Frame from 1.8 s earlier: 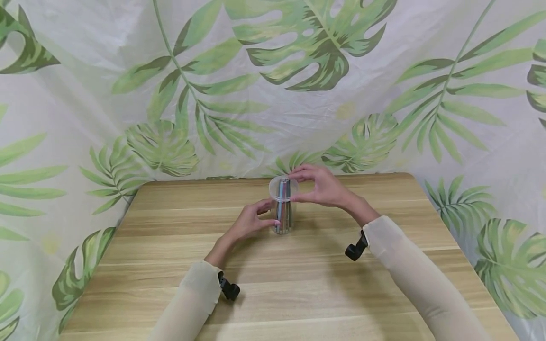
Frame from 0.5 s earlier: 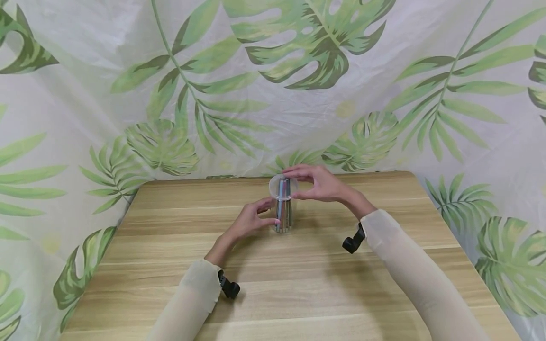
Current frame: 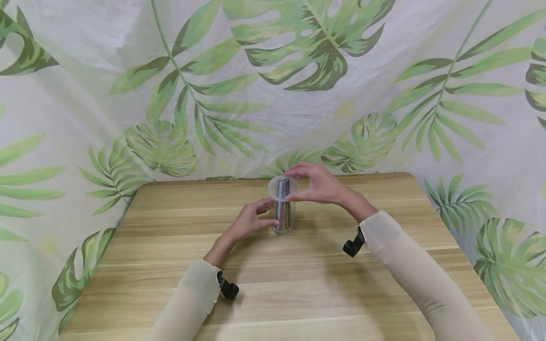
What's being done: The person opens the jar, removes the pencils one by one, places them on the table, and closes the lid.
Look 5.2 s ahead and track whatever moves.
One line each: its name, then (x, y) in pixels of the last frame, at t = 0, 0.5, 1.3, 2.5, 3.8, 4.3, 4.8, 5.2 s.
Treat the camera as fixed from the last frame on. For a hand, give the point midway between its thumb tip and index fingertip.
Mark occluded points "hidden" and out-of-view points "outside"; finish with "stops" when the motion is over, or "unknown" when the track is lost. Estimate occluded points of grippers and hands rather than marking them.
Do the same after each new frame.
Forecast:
clear round plastic lid: (283, 188) (282, 188) (282, 187) (283, 188) (310, 187) (318, 204) (316, 224) (306, 236)
right hand: (276, 188) (276, 190) (277, 188) (274, 190) (302, 189) (310, 206) (306, 226) (298, 236)

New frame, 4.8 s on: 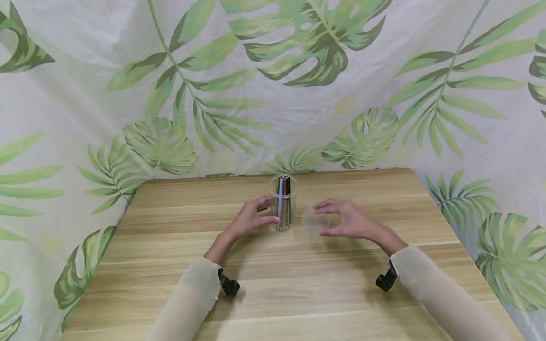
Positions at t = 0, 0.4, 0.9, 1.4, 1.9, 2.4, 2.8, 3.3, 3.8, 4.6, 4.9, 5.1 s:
clear round plastic lid: (317, 221) (307, 233) (300, 239) stops
right hand: (307, 223) (299, 233) (293, 240) (292, 243) (291, 244) (294, 236) (296, 213) (294, 189) (285, 179) (278, 178) stops

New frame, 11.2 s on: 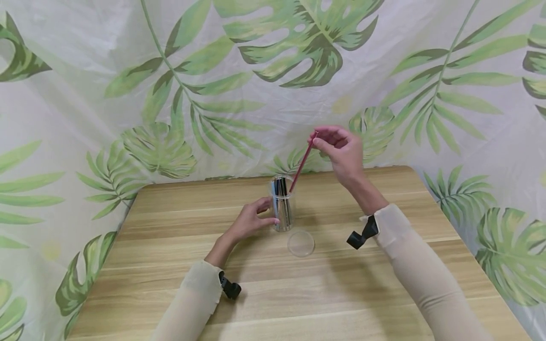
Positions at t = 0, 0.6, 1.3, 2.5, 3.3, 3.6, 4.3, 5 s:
red pencil: (302, 165) (315, 155) (333, 177) (333, 224) (332, 235) stops
right hand: (303, 136) (318, 123) (322, 145) (319, 194) (314, 206) stops

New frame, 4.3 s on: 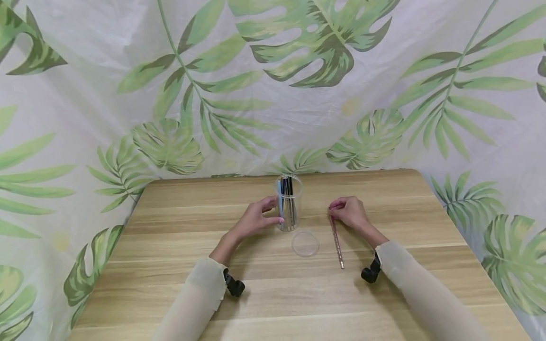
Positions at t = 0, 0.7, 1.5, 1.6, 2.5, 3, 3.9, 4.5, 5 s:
right hand: (319, 210) (319, 210) (312, 194) (310, 192) (295, 178) (285, 177) (275, 180) (272, 182) (271, 185)

